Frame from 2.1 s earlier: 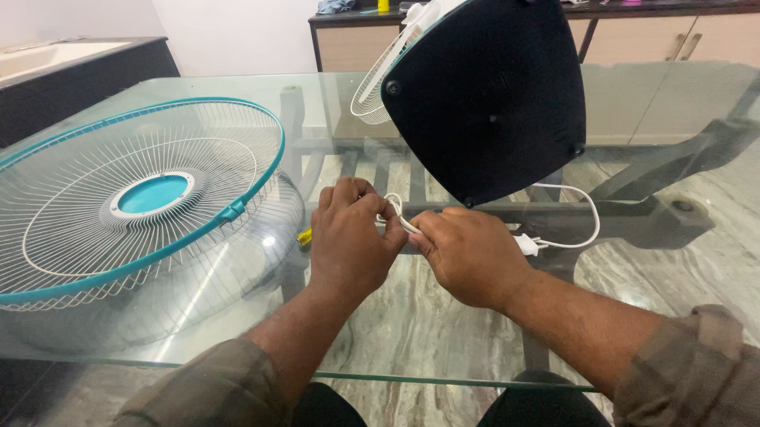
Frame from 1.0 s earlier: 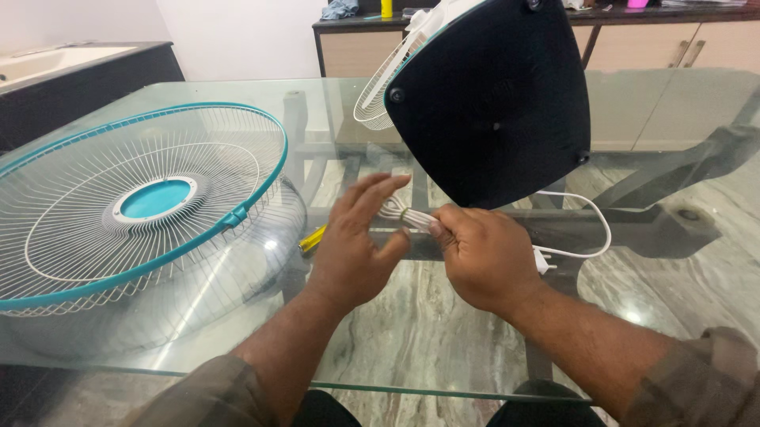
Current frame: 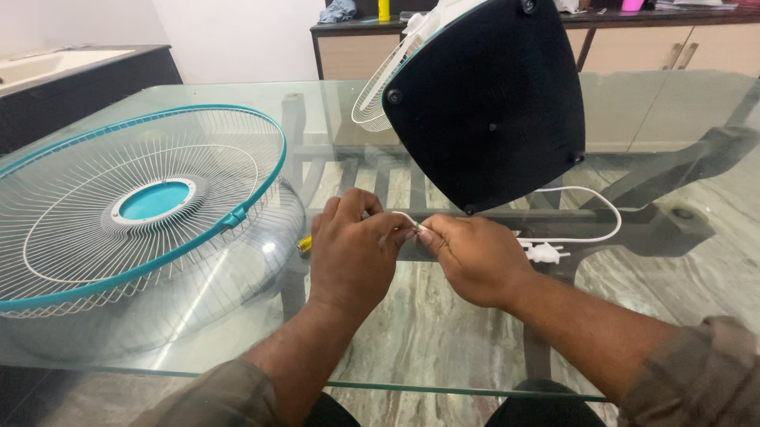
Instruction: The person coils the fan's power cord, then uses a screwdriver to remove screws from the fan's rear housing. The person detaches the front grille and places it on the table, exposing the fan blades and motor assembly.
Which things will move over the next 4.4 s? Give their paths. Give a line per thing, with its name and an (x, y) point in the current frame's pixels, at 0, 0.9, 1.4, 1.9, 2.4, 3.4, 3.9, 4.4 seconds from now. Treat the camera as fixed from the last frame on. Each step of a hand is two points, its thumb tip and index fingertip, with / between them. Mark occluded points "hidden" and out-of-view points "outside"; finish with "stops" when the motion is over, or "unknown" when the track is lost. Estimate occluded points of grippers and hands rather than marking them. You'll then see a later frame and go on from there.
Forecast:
left hand: (409, 231)/(404, 226) (414, 239)/(408, 240) (405, 229)/(391, 224) (400, 232)/(389, 227) (399, 228)/(387, 226) (379, 214)/(372, 222) (397, 216)/(389, 223) (403, 215)/(393, 219)
right hand: (422, 231)/(432, 250) (419, 236)/(431, 262) (414, 236)/(428, 262) (420, 240)/(436, 262) (417, 245)/(419, 241) (401, 248)/(413, 232) (417, 232)/(426, 234) (421, 222)/(428, 227)

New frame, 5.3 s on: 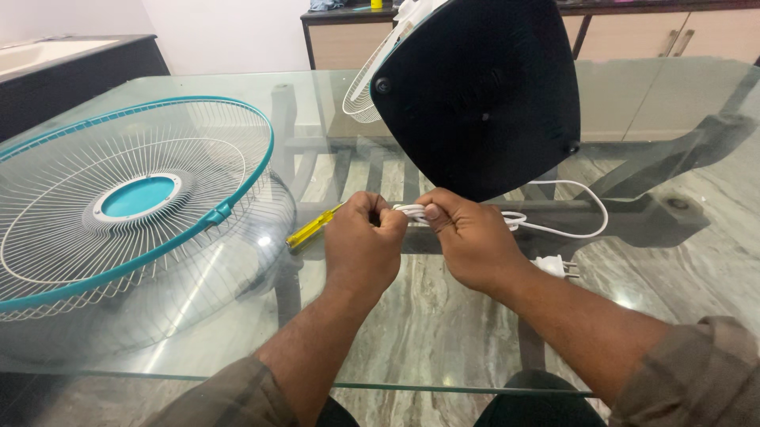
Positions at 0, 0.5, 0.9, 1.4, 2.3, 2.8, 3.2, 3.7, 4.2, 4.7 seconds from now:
white power cord with plug: (418, 212) (428, 210) (429, 213) (428, 238) (426, 240) (422, 240) (426, 248) (438, 249) (468, 245) (452, 250)
left hand: (392, 212)/(387, 218) (399, 216)/(398, 228) (387, 206)/(391, 219) (360, 240)/(352, 238) (386, 248)/(383, 212) (361, 223)/(354, 213) (404, 280)/(412, 210) (350, 247)/(356, 244) (344, 238)/(342, 237) (373, 246)/(367, 248)
right hand: (420, 207)/(413, 217) (416, 215)/(410, 221) (420, 221)/(420, 219) (410, 249)/(421, 239) (407, 254)/(417, 231) (453, 231)/(445, 227) (433, 246)/(459, 229) (531, 241)/(532, 239) (654, 239)/(656, 231) (475, 262)/(478, 249)

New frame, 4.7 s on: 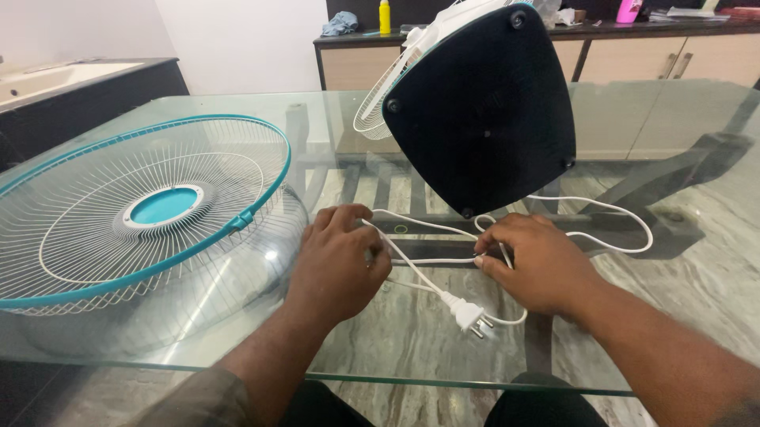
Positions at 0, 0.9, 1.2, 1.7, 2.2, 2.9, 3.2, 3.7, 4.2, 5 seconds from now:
white power cord with plug: (458, 255) (440, 260) (464, 252) (491, 256) (508, 229) (524, 207) (513, 179) (523, 182) (528, 197) (573, 257)
left hand: (384, 250)/(379, 253) (316, 210)/(324, 204) (294, 209)/(287, 204) (319, 212)/(315, 205) (307, 209)/(317, 209) (337, 218)/(345, 224) (389, 229)/(401, 237) (416, 271)/(410, 276) (405, 275)/(405, 264) (391, 214)/(388, 214)
right hand: (480, 266)/(484, 255) (514, 254)/(496, 246) (594, 258)/(578, 247) (577, 255)/(599, 250) (584, 251)/(588, 253) (688, 244)/(680, 228) (513, 252)/(527, 200) (462, 269)/(454, 273) (471, 280)/(451, 271) (463, 232)/(455, 231)

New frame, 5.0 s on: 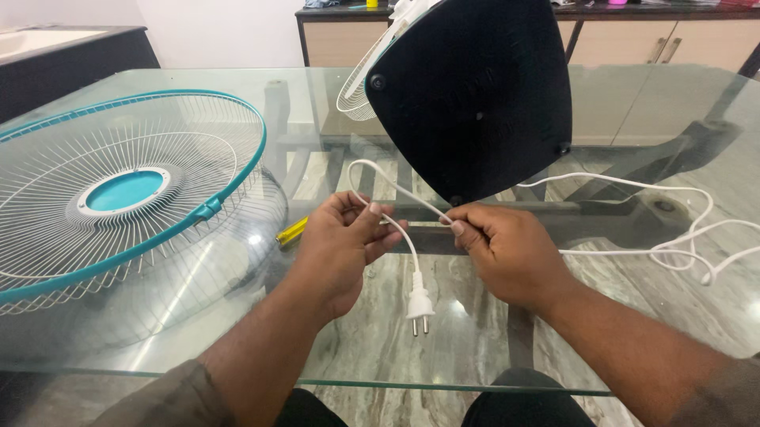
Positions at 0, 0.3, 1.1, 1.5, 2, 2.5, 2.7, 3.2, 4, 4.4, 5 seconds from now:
white power cord with plug: (570, 251) (566, 255) (432, 212) (430, 214) (443, 215) (451, 235) (440, 220) (422, 227) (455, 204) (421, 224) (407, 237)
left hand: (377, 203)/(373, 203) (384, 212)/(368, 211) (397, 211)/(412, 222) (374, 192)/(384, 220) (403, 219)/(401, 204) (439, 238)/(446, 256) (413, 215)/(434, 233) (405, 226)/(420, 239) (392, 203)/(404, 229) (415, 210)/(411, 228) (405, 215)/(409, 214)
right hand: (454, 224)/(445, 221) (435, 228)/(422, 234) (455, 222)/(460, 255) (452, 217)/(449, 235) (483, 218)/(465, 206) (465, 233)/(445, 232) (461, 243)/(440, 204) (444, 225)/(434, 224) (453, 191)/(438, 194) (412, 209)/(416, 215) (427, 215)/(404, 215)

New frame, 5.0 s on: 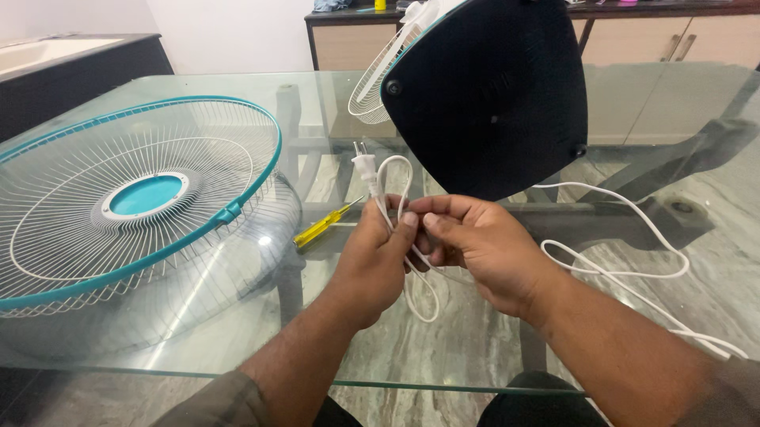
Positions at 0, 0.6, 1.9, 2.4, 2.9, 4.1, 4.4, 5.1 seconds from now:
white power cord with plug: (412, 237) (403, 281) (430, 229) (423, 238) (433, 231) (423, 241) (418, 253) (414, 216)
left hand: (410, 216)/(414, 214) (341, 193)/(353, 195) (378, 198)/(389, 220) (400, 207)/(412, 219) (390, 214)/(398, 205) (387, 205)/(394, 211) (378, 202)/(386, 203) (455, 221)/(437, 213)
right hand: (432, 215)/(409, 216) (430, 297)/(419, 262) (473, 195)/(442, 192) (453, 201)/(409, 191) (439, 206)/(423, 185) (440, 214)/(412, 208) (441, 241)/(421, 244) (441, 171)/(438, 161)

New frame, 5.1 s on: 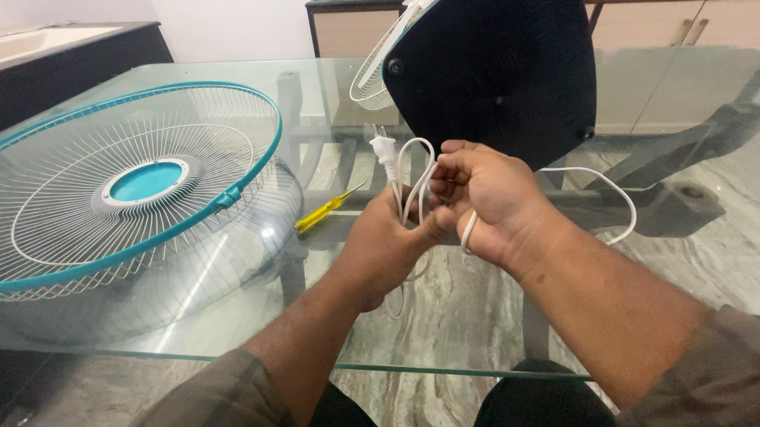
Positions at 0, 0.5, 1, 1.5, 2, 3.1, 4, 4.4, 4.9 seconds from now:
white power cord with plug: (418, 202) (433, 207) (411, 196) (388, 207) (392, 202) (355, 221) (418, 197) (436, 189) (429, 199)
left hand: (460, 206)/(441, 199) (501, 259)/(468, 188) (424, 212)/(438, 207) (379, 188)/(404, 205) (381, 179)/(405, 191) (342, 176)/(361, 192) (462, 204)/(422, 221) (454, 188)/(440, 210) (460, 199)/(462, 223)
right hand: (446, 156)/(443, 146) (472, 114)/(448, 126) (493, 115)/(438, 147) (432, 244)/(432, 233) (430, 238)/(430, 231) (462, 202)/(481, 194) (473, 180)/(461, 203) (470, 175)/(462, 191) (471, 180)/(430, 177)

